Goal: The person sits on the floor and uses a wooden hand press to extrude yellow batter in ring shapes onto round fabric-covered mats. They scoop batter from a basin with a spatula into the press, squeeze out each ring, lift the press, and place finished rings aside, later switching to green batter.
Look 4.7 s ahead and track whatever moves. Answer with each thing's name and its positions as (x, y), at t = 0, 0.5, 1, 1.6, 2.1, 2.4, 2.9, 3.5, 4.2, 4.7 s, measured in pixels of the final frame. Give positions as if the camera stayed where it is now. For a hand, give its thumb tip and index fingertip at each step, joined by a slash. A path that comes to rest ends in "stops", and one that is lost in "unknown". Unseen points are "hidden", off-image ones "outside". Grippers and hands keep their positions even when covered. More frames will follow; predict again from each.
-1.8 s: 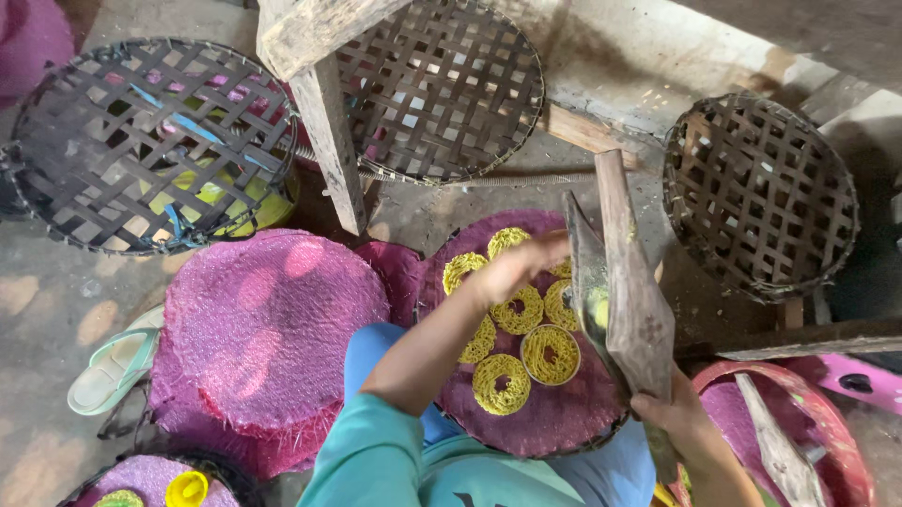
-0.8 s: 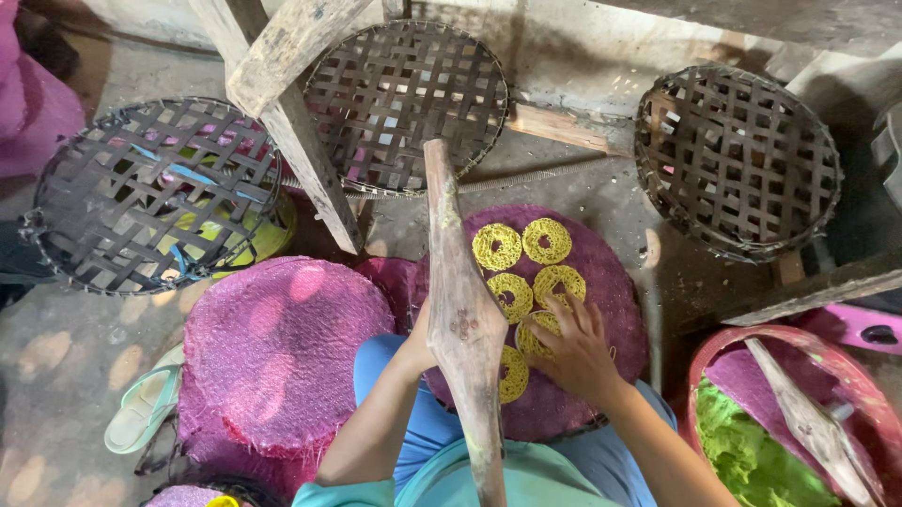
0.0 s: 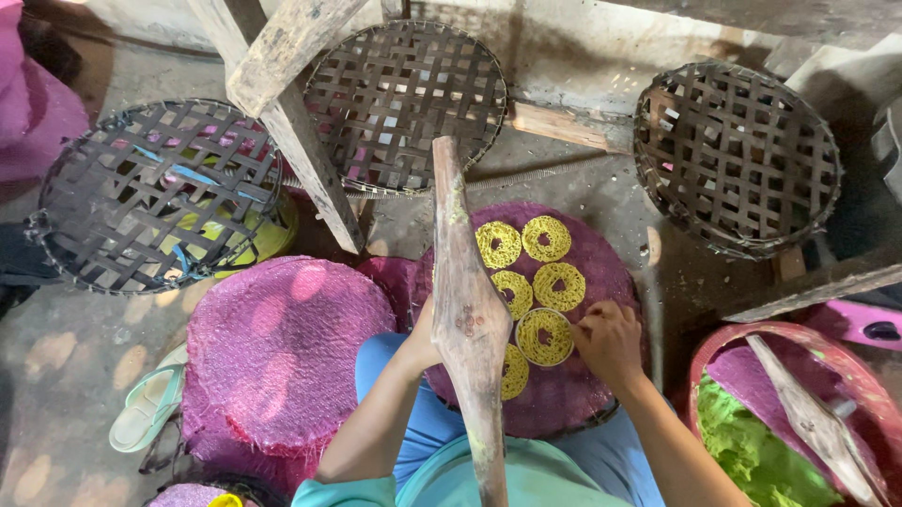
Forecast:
wooden press plunger with yellow-stained piston: (469, 321) (468, 327) (473, 330) (489, 342) (633, 377) (633, 378) (606, 368) (585, 380) (472, 324) (490, 326)
wooden press barrel with yellow-stained opening: hidden hidden hidden hidden (578, 386) (598, 395) (569, 365) (561, 384) hidden hidden
thin white ring mold: (544, 337) (544, 336) (586, 370) (555, 397) stops
left hand: (484, 328)/(483, 289) (485, 337)/(481, 291) (488, 341)/(487, 299) (504, 350)/(504, 306) (509, 224)/(582, 223) (518, 247)/(570, 244) (502, 237)/(530, 237) (488, 248)/(520, 253) (502, 343)/(502, 304) (508, 345)/(501, 301)
right hand: (574, 329)/(582, 328) (576, 326)/(583, 328) (614, 362)/(624, 363) (590, 396)/(601, 381) (694, 427)/(610, 434) (692, 427)/(652, 453) (655, 405)/(634, 426) (638, 428)/(627, 446) (579, 481)/(559, 442) (575, 476)/(560, 422)

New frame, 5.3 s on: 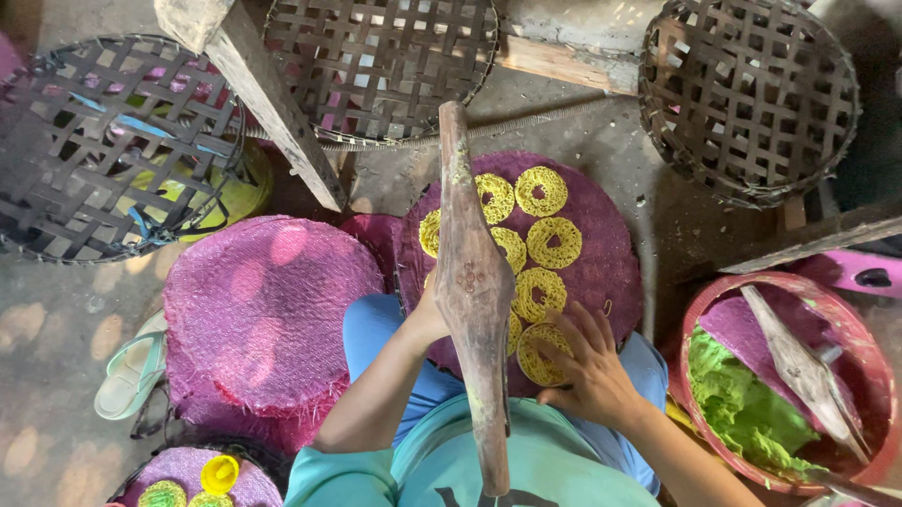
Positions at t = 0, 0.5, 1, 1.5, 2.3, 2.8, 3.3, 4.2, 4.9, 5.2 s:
wooden press plunger with yellow-stained piston: (472, 284) (487, 285) (489, 288) (496, 287) (663, 292) (632, 298) (655, 291) (734, 279) (871, 439) outside
wooden press barrel with yellow-stained opening: hidden hidden hidden hidden (634, 307) (609, 312) (622, 283) (694, 258) (730, 400) (665, 315)
thin white ring mold: (545, 353) (545, 353) (580, 328) (592, 311) stops
left hand: (496, 302)/(493, 263) (504, 305)/(499, 263) (508, 304)/(506, 264) (511, 305)/(510, 265) (581, 143)/(636, 149) (540, 156)/(583, 165) (576, 132)/(628, 151) (644, 293)/(652, 270) (667, 374)/(683, 361) (683, 382)/(716, 341)
right hand: (534, 401)/(533, 339) (584, 339)/(589, 329) (612, 328)/(619, 329) (625, 306)/(632, 307) (709, 346)/(668, 369) (669, 339)/(653, 368) (684, 338)/(672, 343) (747, 351)/(719, 337) (845, 404)/(867, 406) outside

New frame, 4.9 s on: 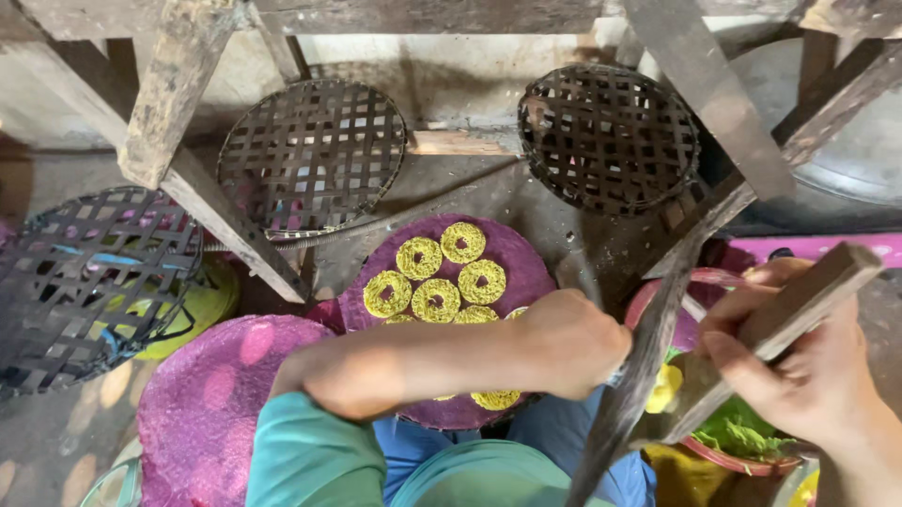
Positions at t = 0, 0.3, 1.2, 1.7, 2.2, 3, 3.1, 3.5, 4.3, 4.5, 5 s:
wooden press plunger with yellow-stained piston: (733, 369) (853, 372) (846, 502) outside (822, 494) (752, 439) (751, 424) (719, 385) (686, 384) (685, 397) (686, 382)
wooden press barrel with yellow-stained opening: (637, 373) (538, 303) (775, 478) (775, 492) (769, 477) (735, 396) (733, 384) (705, 343) (676, 336) (674, 317) (712, 356)
wooden batter spatula: (822, 450) (822, 450) outside outside outside (897, 434) (901, 439) outside outside (846, 407) (821, 392)
left hand: (582, 365)/(592, 349) (564, 354)/(583, 315) (816, 466)/(802, 446) (777, 504)/(810, 473) (773, 487)/(793, 443) (746, 397)/(751, 372) (738, 381)/(742, 361) (716, 342)/(715, 329) (695, 337)/(699, 324) (703, 321)/(719, 325) (705, 364)/(723, 338)
right hand: (706, 346)/(722, 342) outside outside outside outside outside (897, 452)/(885, 408) outside outside (882, 438)/outside (832, 408)/(872, 405)

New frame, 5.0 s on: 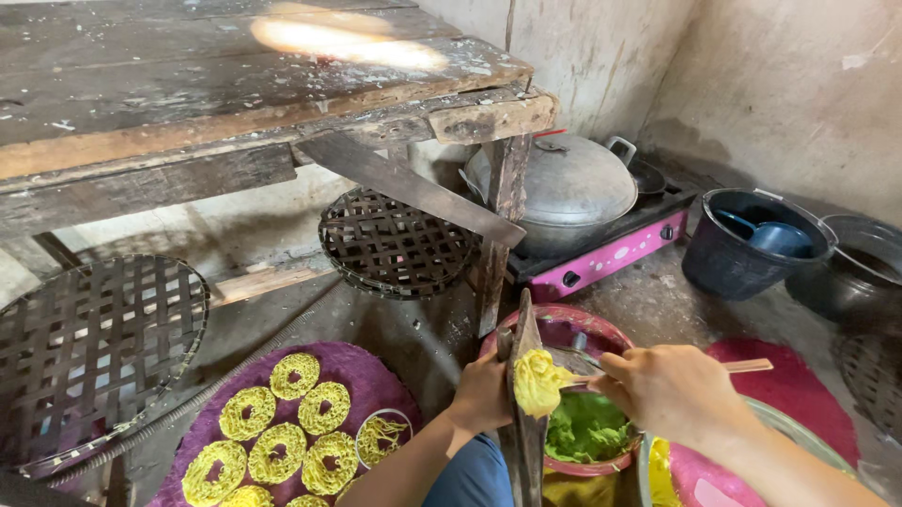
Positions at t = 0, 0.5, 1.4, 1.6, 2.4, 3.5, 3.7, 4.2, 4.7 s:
wooden press plunger with yellow-stained piston: (520, 420) (514, 405) (504, 400) (522, 398) (444, 393) (385, 386) (389, 407) (429, 371) (453, 343)
wooden press barrel with yellow-stained opening: (530, 387) (468, 348) (467, 346) (489, 357) (381, 333) (354, 423) (357, 435) (366, 418) (420, 392)
wooden batter spatula: (599, 380) (628, 352) (546, 367) (547, 360) (618, 380) hidden hidden hidden hidden
left hand: (528, 397)/(530, 368) (504, 373)/(505, 347) (487, 335)/(489, 316) (498, 334)/(494, 318) (407, 335)/(411, 316) (358, 441)/(365, 408) (377, 449)/(377, 410) (329, 418)/(339, 327) (359, 318)/(343, 265)
right hand: (598, 391)/(619, 375) (638, 380)/(633, 359) (560, 378)/(566, 363) (554, 372)/(562, 357) (537, 393)/(547, 362) (408, 448)/(395, 367) (406, 460)/(396, 393) (461, 429)/(420, 417) (488, 393)/(464, 402)

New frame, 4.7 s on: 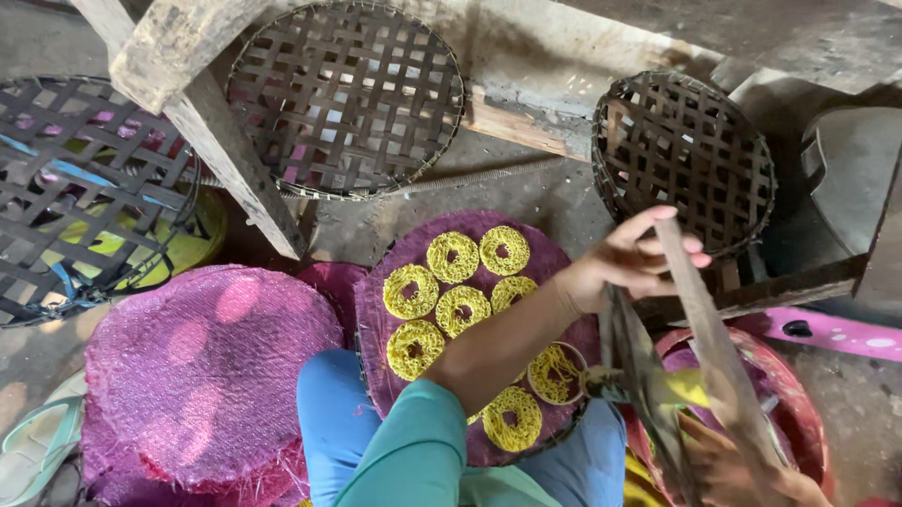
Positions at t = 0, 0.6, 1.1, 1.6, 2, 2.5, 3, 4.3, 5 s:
wooden press plunger with yellow-stained piston: (726, 373) (629, 353) (610, 378) (602, 300) (430, 288) (440, 297) (450, 298) (739, 380) (603, 381)
wooden press barrel with yellow-stained opening: (641, 383) (593, 361) (572, 380) (563, 302) (465, 339) (475, 347) hidden (669, 347) (531, 393)
thin white ring mold: (557, 373) (557, 373) (557, 373) (557, 373) (550, 372) (574, 319) (564, 322) stops
left hand: (652, 277)/(677, 204) (532, 202)/(563, 207) (514, 229)/(551, 237) (560, 331)/(567, 266) (477, 305)/(463, 248) (484, 311)/(472, 257) (489, 324)/(485, 274) (380, 389)/(363, 397) (479, 273)/(574, 209)
right hand: (706, 434)/(648, 401) (667, 418)/(638, 409) (649, 447)/(621, 435) (657, 386)/(609, 331) (575, 357)/(582, 358) (601, 325)/(605, 330) (596, 328)/(604, 331) (682, 478)/(653, 393) (653, 485)/(597, 414)

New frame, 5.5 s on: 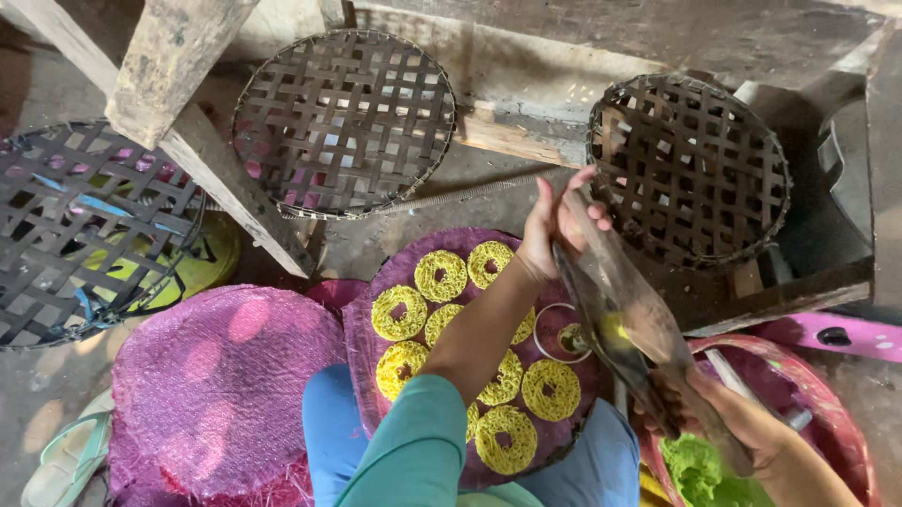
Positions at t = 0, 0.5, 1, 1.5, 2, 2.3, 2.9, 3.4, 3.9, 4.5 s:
wooden press plunger with yellow-stained piston: (644, 317) (606, 318) (624, 327) (607, 251) (673, 162) (674, 175) stops
wooden press barrel with yellow-stained opening: (603, 332) (573, 332) (594, 336) (592, 268) (700, 162) (707, 175) stops
pale wooden hand press for green batter: (740, 387) (740, 387) (740, 387) (740, 387) (740, 387) (740, 387) (831, 487) (832, 474) outside (536, 458)
left hand: (538, 170)/(601, 162) (503, 176)/(547, 181) (520, 189)/(559, 205) (481, 124)/(536, 117) (224, 322)/(255, 295) (271, 322)/(304, 309) (370, 336)/(405, 329) (505, 341)/(535, 312) (494, 242)/(584, 270) (436, 263)/(487, 278)
right hand: (696, 371)/(648, 382) (646, 367)/(621, 390) (664, 380)/(657, 400) (627, 318)/(648, 286) (662, 200)/(741, 166) (652, 310)/(696, 285) (822, 484)/(844, 458) (795, 492)/(817, 458) (670, 493)/(605, 488) (617, 438)/(605, 469)

